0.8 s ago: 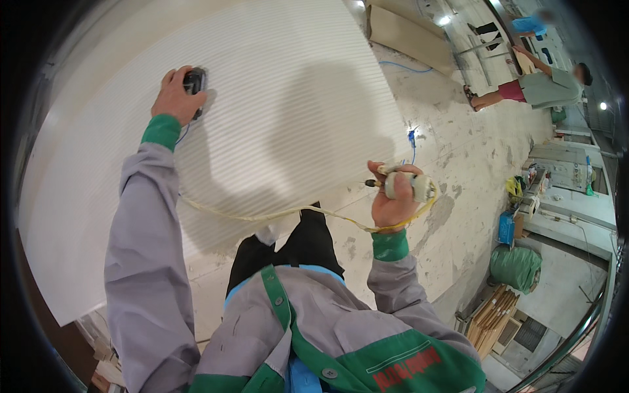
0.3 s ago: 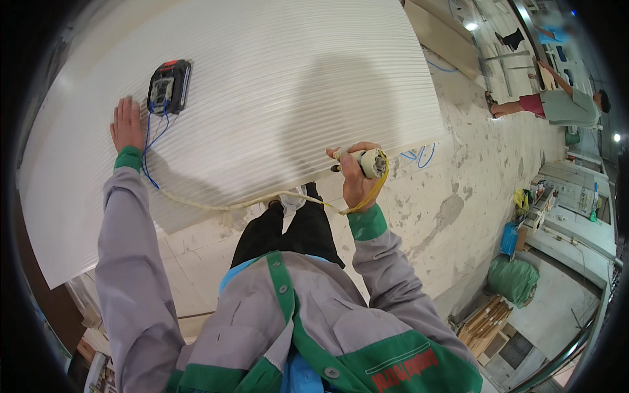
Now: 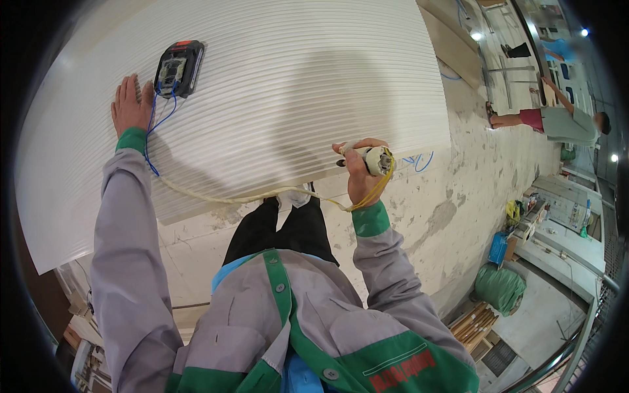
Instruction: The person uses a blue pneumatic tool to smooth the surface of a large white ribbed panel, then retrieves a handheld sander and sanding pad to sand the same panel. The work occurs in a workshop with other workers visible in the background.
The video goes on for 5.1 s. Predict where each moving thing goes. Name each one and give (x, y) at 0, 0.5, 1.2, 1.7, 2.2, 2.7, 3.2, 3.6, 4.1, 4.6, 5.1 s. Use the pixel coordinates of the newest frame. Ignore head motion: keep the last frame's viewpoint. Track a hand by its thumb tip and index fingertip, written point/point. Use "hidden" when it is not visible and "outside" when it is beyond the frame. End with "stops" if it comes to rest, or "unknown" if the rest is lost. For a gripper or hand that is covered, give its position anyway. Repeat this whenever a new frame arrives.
tape-wrapped rotary tool with yellow cord: (371, 160) (361, 156) (362, 141) (355, 134) (365, 124) (357, 118) (351, 113) (352, 108) (355, 102) (355, 89) (345, 83)
right hand: (350, 152)/(357, 143) (339, 148)/(349, 141) (341, 135)/(349, 128) (331, 127)/(342, 123) (338, 117)/(346, 114) (334, 111)/(343, 106) (330, 107)/(338, 102) (331, 101)/(339, 97) (330, 93)/(339, 89) (331, 83)/(336, 80) (323, 76)/(331, 73)

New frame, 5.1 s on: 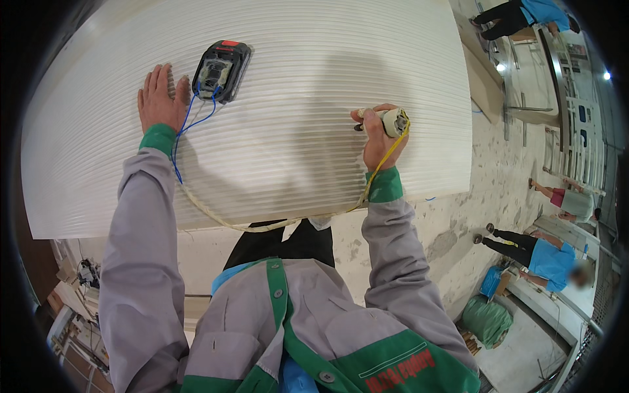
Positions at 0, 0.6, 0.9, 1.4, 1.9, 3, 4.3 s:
tape-wrapped rotary tool with yellow cord: (389, 123) (389, 110) (394, 105) (392, 97) (393, 94) (403, 94) (400, 80)
right hand: (369, 111)/(377, 109) (370, 98)/(375, 99) (373, 93)/(377, 93) (372, 85)/(374, 86) (374, 83)/(378, 82) (380, 84)/(389, 76) (378, 68)/(389, 62)

